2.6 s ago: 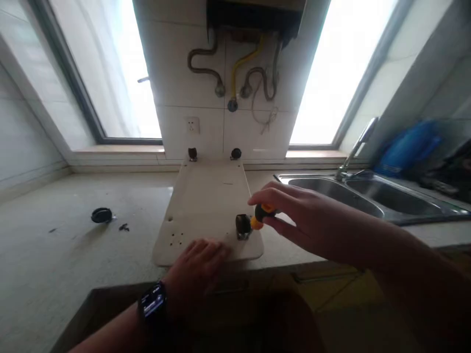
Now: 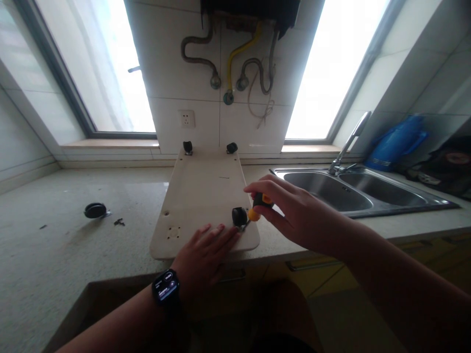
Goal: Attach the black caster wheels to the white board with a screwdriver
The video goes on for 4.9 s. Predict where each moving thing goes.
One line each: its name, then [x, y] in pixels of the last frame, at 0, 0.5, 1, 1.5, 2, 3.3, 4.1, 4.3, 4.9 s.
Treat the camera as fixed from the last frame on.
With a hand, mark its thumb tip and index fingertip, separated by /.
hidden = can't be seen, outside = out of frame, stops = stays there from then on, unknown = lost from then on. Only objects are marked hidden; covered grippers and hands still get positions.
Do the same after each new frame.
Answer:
yellow and black screwdriver: [256, 209] [265, 205] [260, 206] [260, 208] [260, 210] [258, 208] [255, 211] [258, 208] [259, 206]
right hand: [257, 209]/[244, 193] [270, 201]/[261, 178] [256, 203]/[261, 187] [254, 208]/[256, 194] [255, 211]/[253, 198] [262, 211]/[247, 175] [256, 217]/[240, 189] [248, 209]/[259, 195] [252, 212]/[265, 198]

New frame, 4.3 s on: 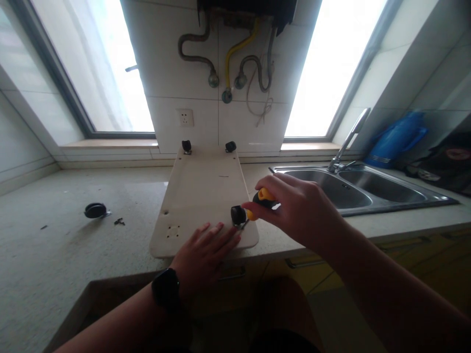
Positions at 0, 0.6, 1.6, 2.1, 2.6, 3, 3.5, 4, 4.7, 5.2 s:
black caster wheel: [238, 215] [238, 215] [242, 216] [245, 216] [245, 219] [251, 221] [253, 224] [253, 229] [246, 235] [247, 234]
right hand: [246, 207]/[257, 193] [249, 210]/[263, 196] [247, 216]/[252, 198] [242, 212]/[254, 194] [253, 210]/[253, 195] [244, 203]/[252, 185] [250, 209]/[246, 193] [246, 208]/[235, 184] [241, 197]/[251, 186] [248, 214]/[245, 200]

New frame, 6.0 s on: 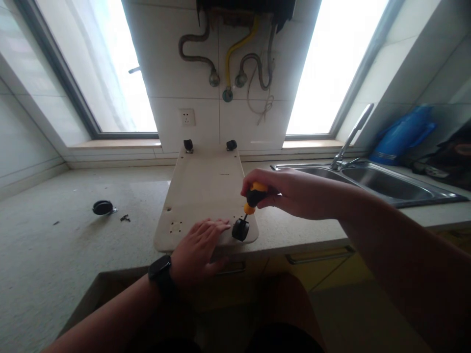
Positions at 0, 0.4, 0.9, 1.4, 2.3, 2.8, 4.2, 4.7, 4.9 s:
black caster wheel: [240, 229] [237, 221] [237, 218] [242, 212] [237, 215] [240, 212] [252, 226] [241, 231] [243, 232]
left hand: [227, 258]/[232, 228] [225, 251]/[225, 215] [224, 251]/[225, 221] [223, 251]/[226, 225] [224, 253]/[228, 228] [224, 253]/[229, 229] [223, 254]/[228, 231] [225, 252]/[228, 229] [237, 258]/[230, 226]
right hand: [257, 205]/[244, 197] [244, 206]/[258, 188] [260, 205]/[240, 195] [244, 209]/[252, 186] [249, 203]/[242, 191] [241, 205]/[254, 185] [253, 206]/[241, 193] [238, 196]/[253, 182] [255, 210]/[239, 193]

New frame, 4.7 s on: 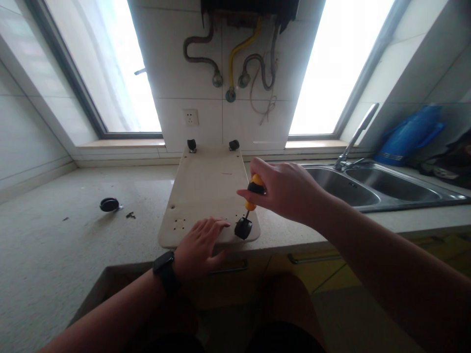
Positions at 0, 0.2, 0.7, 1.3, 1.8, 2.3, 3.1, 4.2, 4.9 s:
yellow and black screwdriver: [253, 197] [255, 202] [256, 196] [258, 197] [256, 197] [255, 198] [255, 198] [291, 192] [273, 256]
black caster wheel: [243, 228] [244, 229] [238, 220] [238, 216] [236, 215] [237, 212] [238, 211] [241, 210] [246, 214]
left hand: [227, 249]/[230, 227] [239, 255]/[232, 224] [236, 232]/[240, 211] [232, 225]/[242, 202] [240, 227]/[239, 201] [234, 217]/[237, 201] [235, 217]/[238, 204] [232, 215]/[235, 201] [225, 211]/[231, 210]
right hand: [240, 194]/[254, 180] [257, 208]/[241, 191] [243, 204]/[260, 190] [264, 197]/[251, 186] [251, 201]/[254, 183] [250, 201]/[257, 185] [252, 201]/[253, 185] [291, 176]/[298, 167] [281, 291]/[289, 266]

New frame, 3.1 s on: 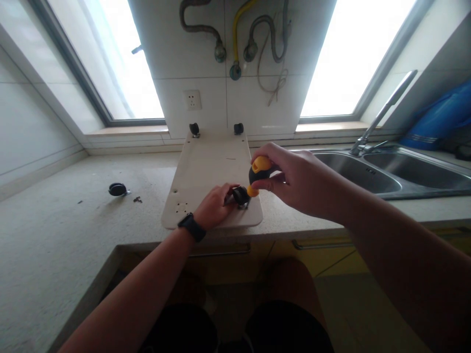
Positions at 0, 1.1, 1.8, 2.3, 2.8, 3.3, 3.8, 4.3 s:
yellow and black screwdriver: [255, 180] [296, 172] [274, 241] [255, 241] [240, 241] [235, 235] [263, 234] [299, 232]
black caster wheel: [241, 196] [243, 195] [249, 200] [246, 204] [245, 203] [245, 203] [245, 203] [235, 207]
left hand: [237, 203]/[241, 189] [235, 201]/[238, 187] [227, 196]/[233, 195] [230, 201]/[238, 201] [229, 200]/[238, 201] [228, 199]/[238, 200] [227, 199]/[236, 199] [222, 200]/[230, 186]
right hand: [252, 184]/[254, 166] [297, 153]/[306, 143] [281, 276]/[290, 252] unknown

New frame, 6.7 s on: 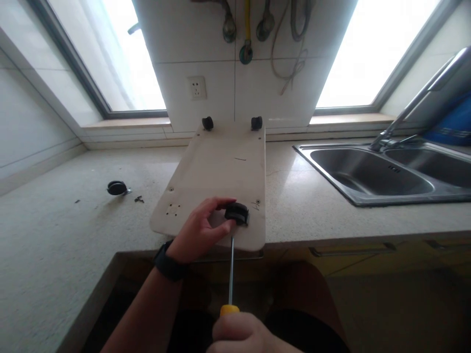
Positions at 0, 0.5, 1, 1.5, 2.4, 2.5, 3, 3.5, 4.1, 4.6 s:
yellow and black screwdriver: [265, 252] [223, 279] [272, 245] [314, 216] [301, 162] [264, 149] [185, 212] [171, 211] [169, 206] [174, 200]
black caster wheel: [236, 213] [235, 214] [235, 215] [235, 216] [235, 216] [238, 221] [238, 221] [242, 224] [244, 214] [244, 213]
left hand: [232, 222]/[234, 202] [233, 222]/[235, 203] [234, 224]/[235, 205] [234, 224]/[234, 205] [231, 218]/[232, 193] [227, 214]/[224, 185] [181, 197]/[191, 179] [173, 191]/[178, 187] [177, 187]/[170, 188] [156, 182]/[168, 184]

